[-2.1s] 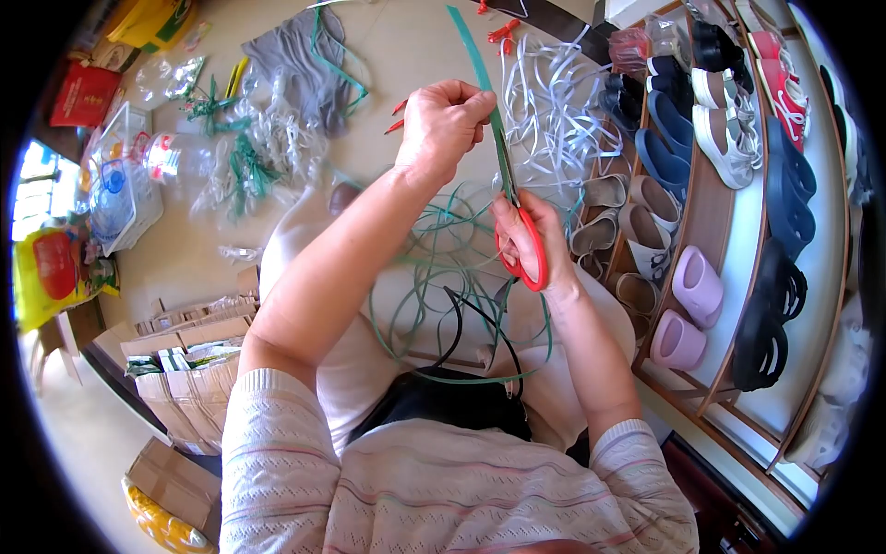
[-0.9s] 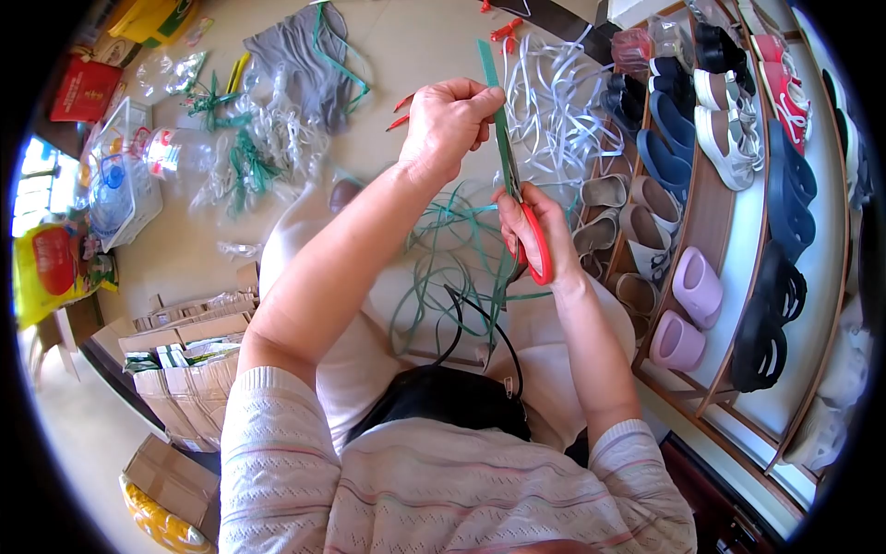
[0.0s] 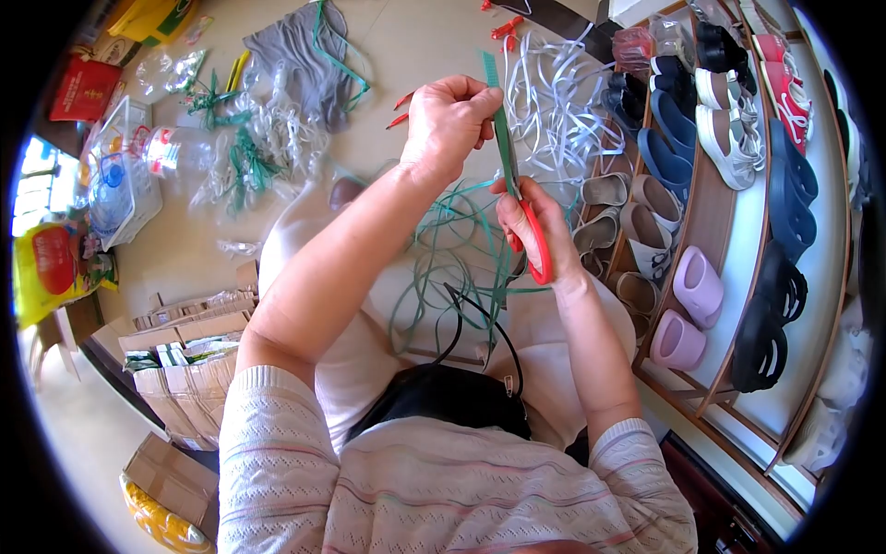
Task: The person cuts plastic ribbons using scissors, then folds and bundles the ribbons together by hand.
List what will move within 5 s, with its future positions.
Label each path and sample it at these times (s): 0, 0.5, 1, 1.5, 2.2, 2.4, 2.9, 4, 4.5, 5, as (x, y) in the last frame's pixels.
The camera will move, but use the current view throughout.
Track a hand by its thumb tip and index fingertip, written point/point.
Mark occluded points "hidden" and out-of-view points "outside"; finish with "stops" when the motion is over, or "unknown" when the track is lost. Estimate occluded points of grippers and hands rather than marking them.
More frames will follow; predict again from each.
red-handled scissors: (525, 219) (522, 218) (526, 212) (531, 208) (535, 208) (536, 208) (528, 219) (617, 328) (804, 341) (770, 326)
long green plastic ribbon: (500, 118) (502, 121) (513, 123) (519, 131) (523, 139) (523, 140) (515, 147) (475, 251) (456, 282) (433, 291)
left hand: (501, 91)/(495, 103) (497, 87)/(491, 96) (509, 103)/(500, 110) (515, 117)/(508, 122) (521, 132)/(514, 139) (520, 133)/(513, 140) (513, 144)/(504, 151) (459, 138)/(465, 149) (450, 153)/(453, 162) (472, 183)/(482, 178)
right hand: (498, 199)/(495, 198) (500, 197)/(496, 202) (506, 192)/(501, 202) (512, 186)/(507, 200) (515, 181)/(513, 199) (514, 182)/(513, 199) (510, 192)/(503, 211) (591, 286)/(589, 263) (815, 286)/(804, 302) (796, 291)/(801, 287)

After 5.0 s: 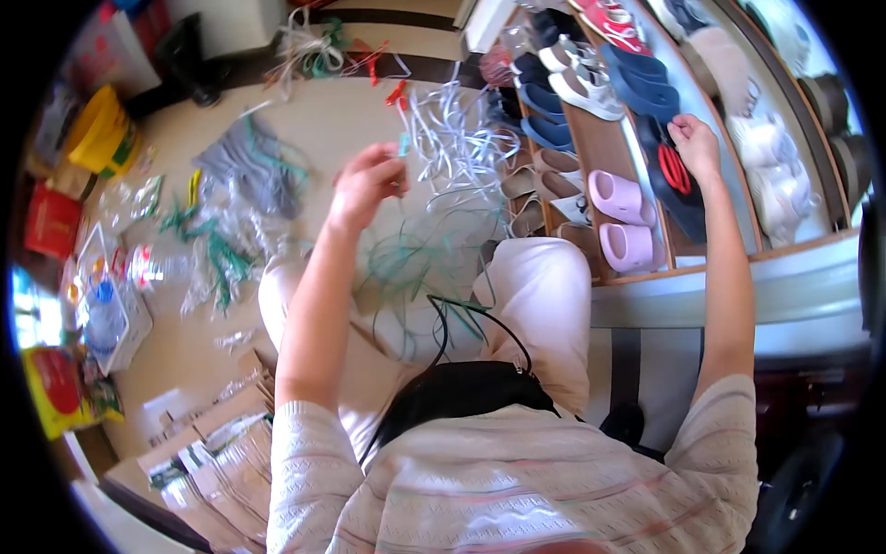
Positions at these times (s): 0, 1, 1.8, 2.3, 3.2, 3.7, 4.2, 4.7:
long green plastic ribbon: (401, 242) (440, 177) (421, 144) (422, 134) (422, 153) (431, 164) (424, 181) (459, 153)
left hand: (399, 159)/(404, 157) (430, 181)/(432, 173) (398, 143)/(412, 145) (436, 172)/(451, 178) (410, 153)/(409, 161) (418, 149)/(418, 156) (422, 143)/(421, 137) (458, 171)/(466, 182)
right hand: (668, 126)/(674, 123) (452, 183)/(458, 184) (455, 116)/(441, 120) (420, 161)/(407, 157) (521, 96)/(508, 100) (417, 179)/(418, 168) (402, 187)/(406, 195) (481, 73)/(476, 91)

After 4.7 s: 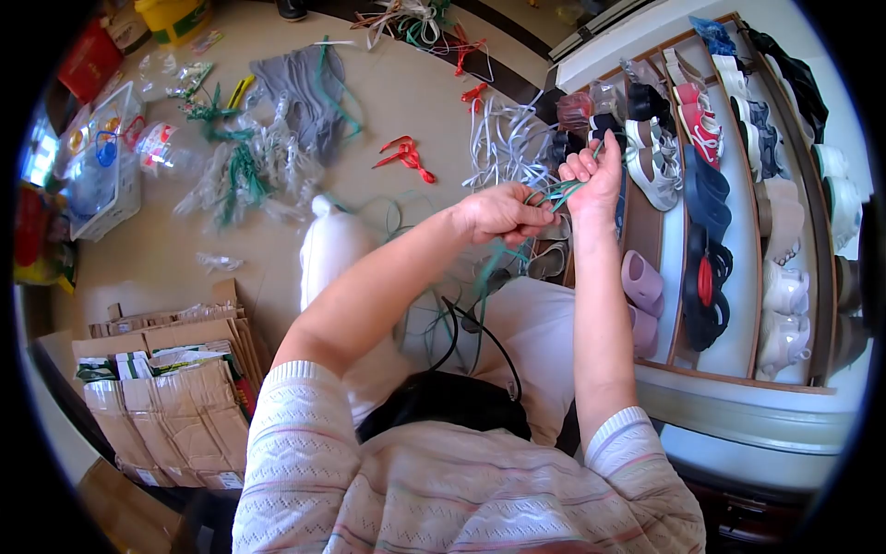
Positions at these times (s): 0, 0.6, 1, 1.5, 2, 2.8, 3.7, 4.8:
long green plastic ribbon: (559, 194) (529, 235) (517, 232) (510, 241) (561, 192) (525, 198) (501, 196) (533, 208)
left hand: (558, 212)/(555, 224) (521, 232)/(514, 226) (539, 203)/(522, 190) (519, 176)/(534, 167) (557, 222)/(551, 219) (527, 218)/(521, 213) (521, 160)/(521, 154) (522, 216)/(514, 193)
right hand: (609, 132)/(596, 146) (513, 246)/(514, 189) (502, 210)/(504, 216) (499, 201)/(487, 194) (597, 135)/(587, 170) (518, 199)/(513, 177) (466, 202)/(469, 209) (519, 215)/(518, 213)

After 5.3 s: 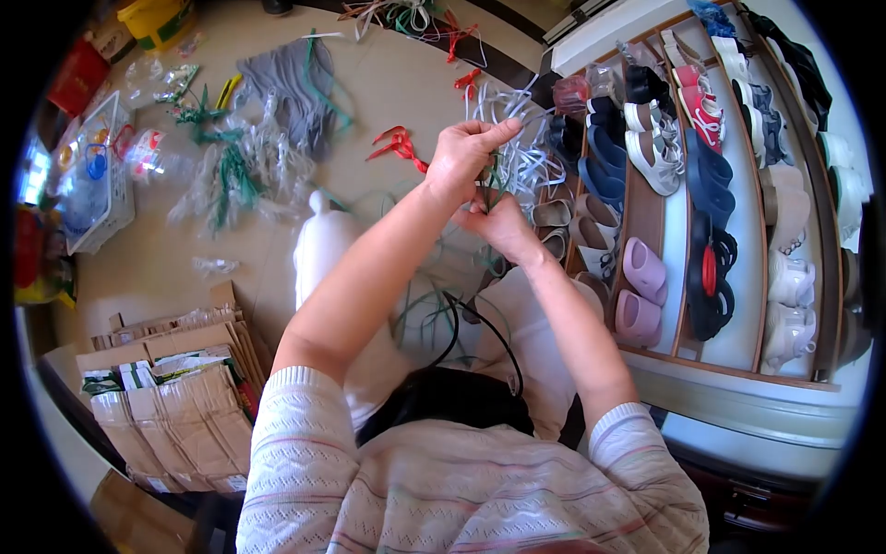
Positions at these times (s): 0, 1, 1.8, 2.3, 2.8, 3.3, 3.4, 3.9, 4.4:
long green plastic ribbon: (489, 187) (540, 174) (495, 193) (553, 166) (531, 206) (562, 198) (541, 228) (524, 252) (585, 160)
left hand: (517, 121)/(503, 138) (520, 200)/(509, 199) (520, 116)/(505, 146) (547, 193)/(539, 205) (522, 225)/(511, 227) (517, 185)/(514, 167) (518, 178)/(515, 164) (538, 204)/(530, 204) (518, 230)/(517, 179)
right hand: (457, 210)/(457, 207) (544, 165)/(554, 112) (484, 176)/(476, 206) (572, 111)/(565, 133) (517, 220)/(521, 207) (553, 201)/(559, 210) (542, 230)/(547, 236) (530, 256)/(531, 259) (584, 144)/(585, 162)

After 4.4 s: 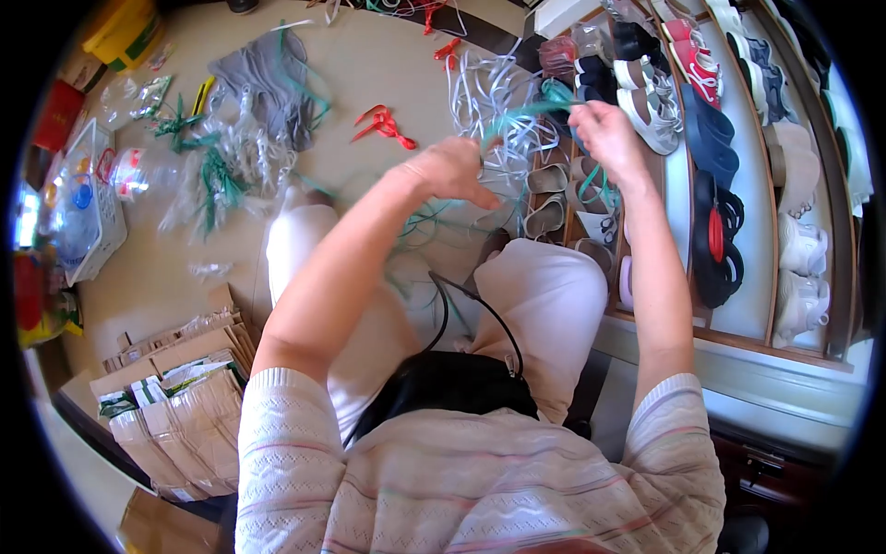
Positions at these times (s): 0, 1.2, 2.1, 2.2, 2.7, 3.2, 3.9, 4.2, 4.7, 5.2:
long green plastic ribbon: (570, 122) (474, 122) (526, 141) (531, 141) (497, 179) (513, 130) (516, 126) (528, 139) (524, 120) (485, 174)
left hand: (502, 205)/(498, 148) (463, 94)/(486, 93) (520, 172)/(511, 185) (509, 172)/(501, 186) (475, 189)/(463, 189) (474, 123)/(466, 111) (493, 167)/(485, 175) (482, 155)/(476, 162) (504, 172)/(498, 188) (479, 171)/(475, 171)
right hand: (568, 105)/(571, 124) (443, 115)/(444, 117) (557, 79)/(551, 101) (555, 87)/(553, 106) (484, 199)/(476, 160) (525, 132)/(517, 153) (514, 134)/(515, 148) (542, 141)/(531, 162) (530, 121)/(523, 143) (486, 189)/(490, 190)

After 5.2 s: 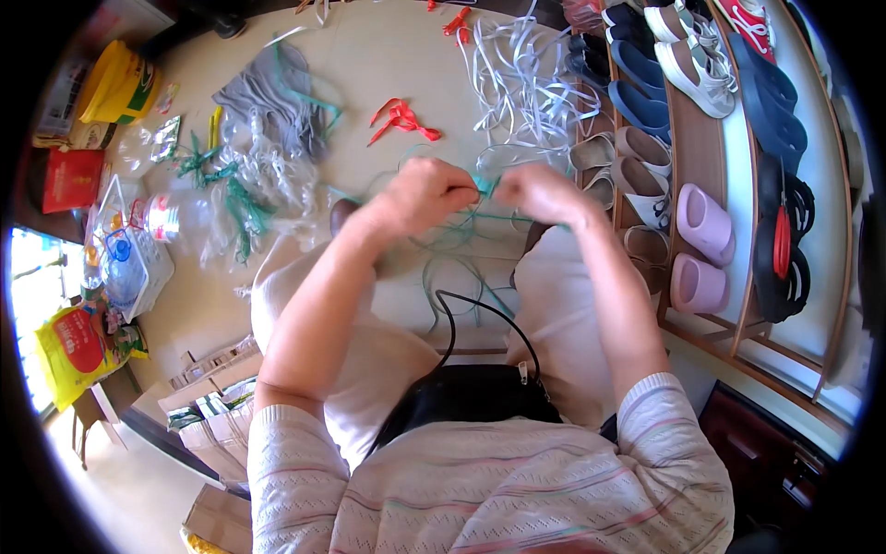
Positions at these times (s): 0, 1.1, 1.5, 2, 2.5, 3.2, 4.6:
long green plastic ribbon: (490, 187) (513, 132) (475, 237) (491, 210) (494, 147) (533, 127) (470, 170)
left hand: (472, 196)/(472, 192) (498, 200)/(491, 201) (481, 194)/(481, 198) (480, 217)/(483, 205) (486, 210)/(495, 191) (493, 205)/(503, 200) (472, 214)/(473, 208)
right hand: (498, 200)/(506, 199) (525, 130)/(515, 157) (485, 238)/(494, 254) (498, 214)/(501, 215) (494, 164)/(508, 175) (543, 141)/(536, 160) (487, 191)/(499, 195)

